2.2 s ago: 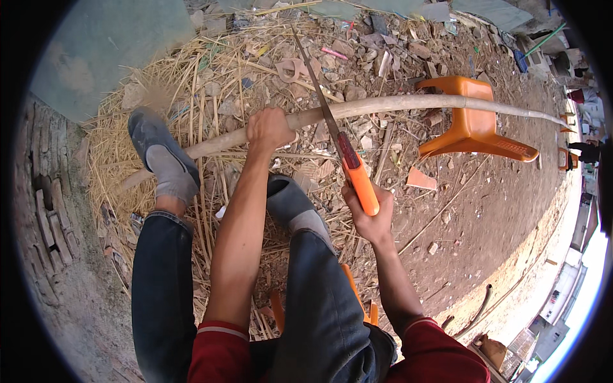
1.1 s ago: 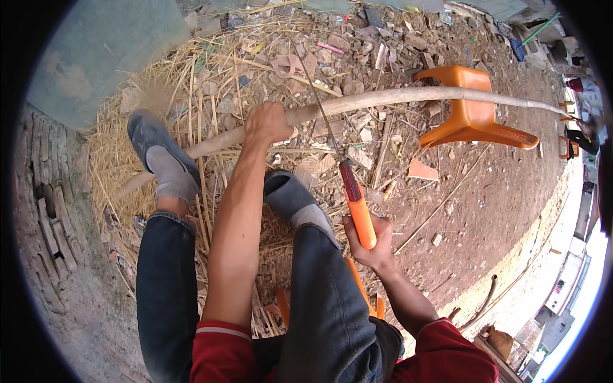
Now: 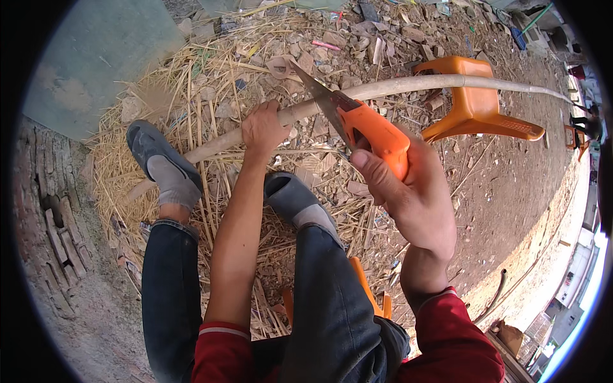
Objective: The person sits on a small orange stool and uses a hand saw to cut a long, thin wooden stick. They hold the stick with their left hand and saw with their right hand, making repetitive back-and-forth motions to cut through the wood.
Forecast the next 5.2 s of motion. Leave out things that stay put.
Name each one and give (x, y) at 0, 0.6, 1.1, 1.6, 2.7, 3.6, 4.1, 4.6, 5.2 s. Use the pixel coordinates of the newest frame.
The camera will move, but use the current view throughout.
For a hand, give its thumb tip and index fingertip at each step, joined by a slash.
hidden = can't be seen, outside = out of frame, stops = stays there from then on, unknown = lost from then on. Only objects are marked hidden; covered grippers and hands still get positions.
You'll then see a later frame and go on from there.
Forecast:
hand saw with orange handle: (350, 117) (428, 87) (381, 143) (368, 151) (365, 174) (377, 176) (371, 191) (365, 199) (368, 209)
long thin wooden stick: (358, 93) (352, 95) (349, 116) (348, 124) (393, 114) (347, 128) (364, 135) (360, 133) (355, 135)
left hand: (286, 122)/(277, 110) (281, 129)/(277, 121) (291, 153)/(282, 145) (293, 158)/(286, 149) (281, 168)/(271, 166) (290, 171)/(276, 163) (297, 168)/(289, 158) (294, 167)/(285, 155) (290, 168)/(287, 156)
right hand: (355, 158)/(358, 142) (465, 171)/(464, 133) (397, 216)/(401, 205) (376, 218)/(380, 213) (365, 244)/(376, 234) (380, 256)/(390, 252) (378, 261)/(383, 256) (376, 272)/(379, 264) (378, 280)/(380, 270)

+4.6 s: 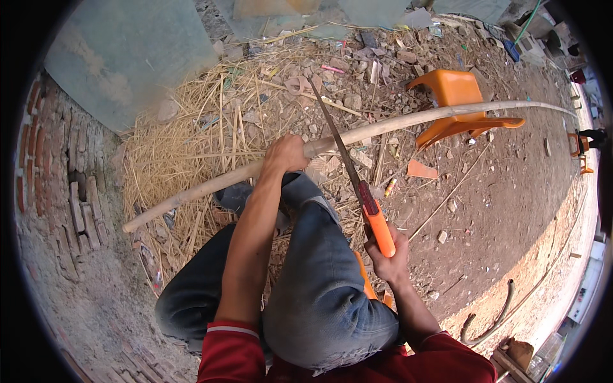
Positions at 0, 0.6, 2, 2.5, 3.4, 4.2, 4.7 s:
hand saw with orange handle: (357, 180) (358, 185) (360, 188) (370, 206) (345, 162) (366, 177) (359, 169)
long thin wooden stick: (356, 135) (352, 136) (354, 128) (357, 125) (358, 121) (353, 112) (357, 118)
left hand: (303, 161)/(297, 153) (300, 161)/(298, 153) (297, 161)/(294, 153) (299, 152)/(296, 144) (298, 146)/(296, 140) (295, 142)/(292, 136) (300, 151)/(293, 142)
right hand: (368, 244)/(371, 237) (370, 249)/(370, 240) (373, 256)/(371, 246) (379, 275)/(375, 259) (360, 231)/(363, 226) (378, 248)/(377, 238) (371, 236)/(369, 228)

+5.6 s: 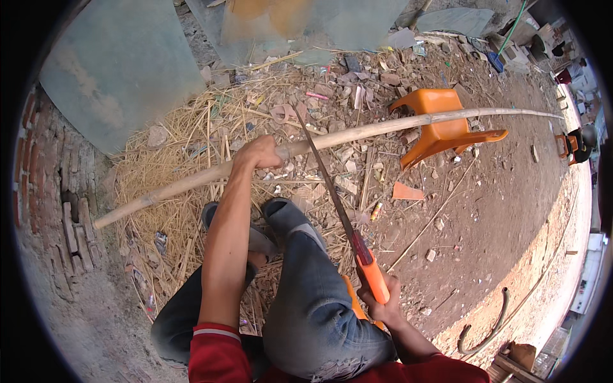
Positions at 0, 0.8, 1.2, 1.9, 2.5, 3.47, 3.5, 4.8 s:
hand saw with orange handle: (348, 225) (360, 179) (354, 205) (357, 221) (332, 161) (338, 196) (334, 182) (356, 185)
long thin wooden stick: (337, 138) (335, 155) (345, 140) (344, 144) (354, 160) (341, 137) (343, 139) (352, 141)
left hand: (276, 164)/(271, 156) (276, 185)/(273, 167) (272, 173)/(267, 158) (274, 175)/(271, 163) (286, 187)/(282, 176) (268, 165)/(265, 157) (269, 166)/(267, 158) (275, 169)/(270, 164)
right hand: (361, 280)/(359, 270) (377, 254)/(380, 252) (365, 272)/(366, 264) (373, 289)/(370, 277) (343, 218)/(346, 216) (355, 262)/(351, 244) (350, 253)/(347, 236) (372, 257)/(373, 242)

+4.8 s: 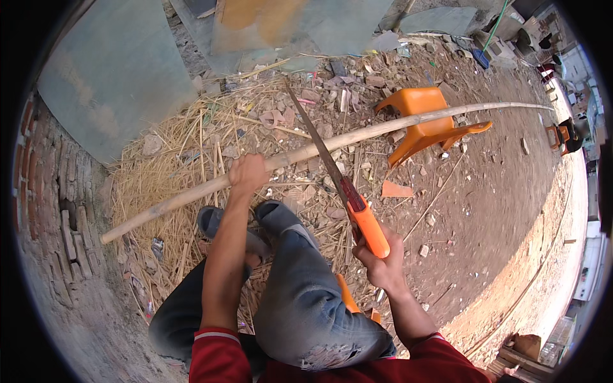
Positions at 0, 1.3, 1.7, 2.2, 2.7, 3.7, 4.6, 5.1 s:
hand saw with orange handle: (340, 182) (328, 141) (330, 98) (374, 160) (343, 222) (315, 128) (343, 205) (316, 167)
long thin wooden stick: (337, 142) (296, 166) (329, 156) (338, 144) (329, 145) (313, 164) (334, 147) (334, 155)
left hand: (264, 172)/(260, 167) (259, 182)/(254, 177) (260, 187)/(254, 181) (263, 179)/(259, 169) (257, 177)/(255, 170) (265, 189)/(259, 180) (261, 182)/(254, 173) (266, 188)/(260, 180)
right hand: (359, 249)/(359, 235) (329, 127)/(326, 132) (318, 63)/(316, 76) (379, 221)/(382, 208) (357, 276)/(360, 272) (319, 120)/(317, 126) (365, 257)/(362, 257) (330, 210)/(330, 214)

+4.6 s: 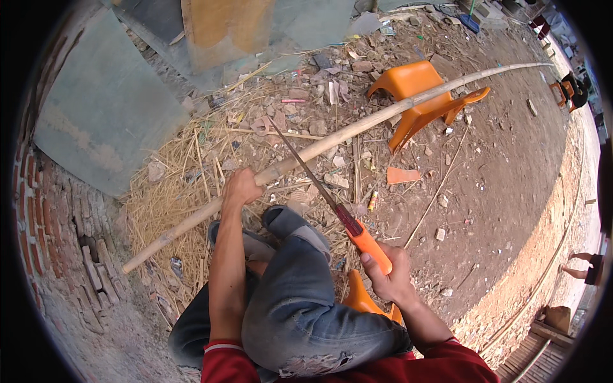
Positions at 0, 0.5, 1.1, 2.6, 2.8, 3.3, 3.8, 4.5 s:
hand saw with orange handle: (334, 205) (303, 169) (300, 147) (357, 165) (347, 187) (339, 222) (349, 245) (328, 204)
long thin wooden stick: (328, 143) (329, 150) (297, 161) (331, 156) (336, 159) (332, 160) (330, 159) (321, 131)
left hand: (260, 189)/(253, 182) (266, 194)/(260, 187) (262, 188)/(255, 181) (268, 201)/(262, 195) (274, 206)/(267, 198) (272, 202)/(266, 196) (271, 200)/(266, 194) (274, 174)/(262, 161)
right hand: (363, 256)/(362, 255) (322, 211)/(325, 215) (291, 137)/(299, 155) (365, 223)/(369, 217) (361, 239)/(365, 241) (357, 270)/(362, 270) (370, 293)/(369, 290) (348, 260)/(348, 259)

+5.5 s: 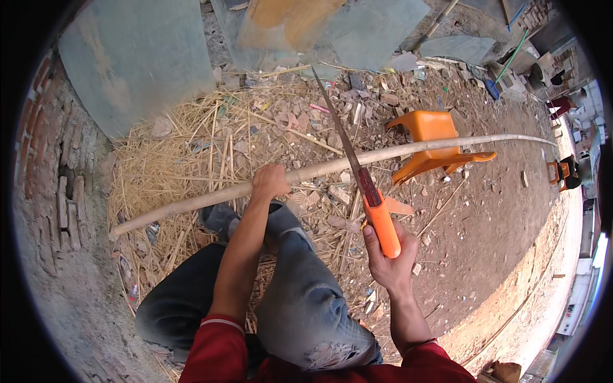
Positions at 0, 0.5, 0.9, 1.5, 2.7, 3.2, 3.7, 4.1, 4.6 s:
hand saw with orange handle: (358, 170) (335, 224) (332, 227) (346, 210) (338, 214) (348, 249) (334, 208) (329, 201) (334, 144)
left hand: (283, 187)/(280, 179) (282, 188)/(279, 180) (282, 187)/(278, 179) (274, 192)/(271, 190) (302, 194)/(294, 181) (302, 195)/(292, 183) (294, 190)/(289, 180) (289, 195)/(281, 186) (291, 189)/(287, 184)
right hand: (365, 227)/(370, 230) (342, 270)/(344, 271) (337, 269)/(340, 268) (361, 258)/(360, 257) (347, 263)/(348, 264) (355, 298)/(358, 299) (348, 245)/(347, 243) (343, 234)/(344, 230) (329, 99)/(327, 107)

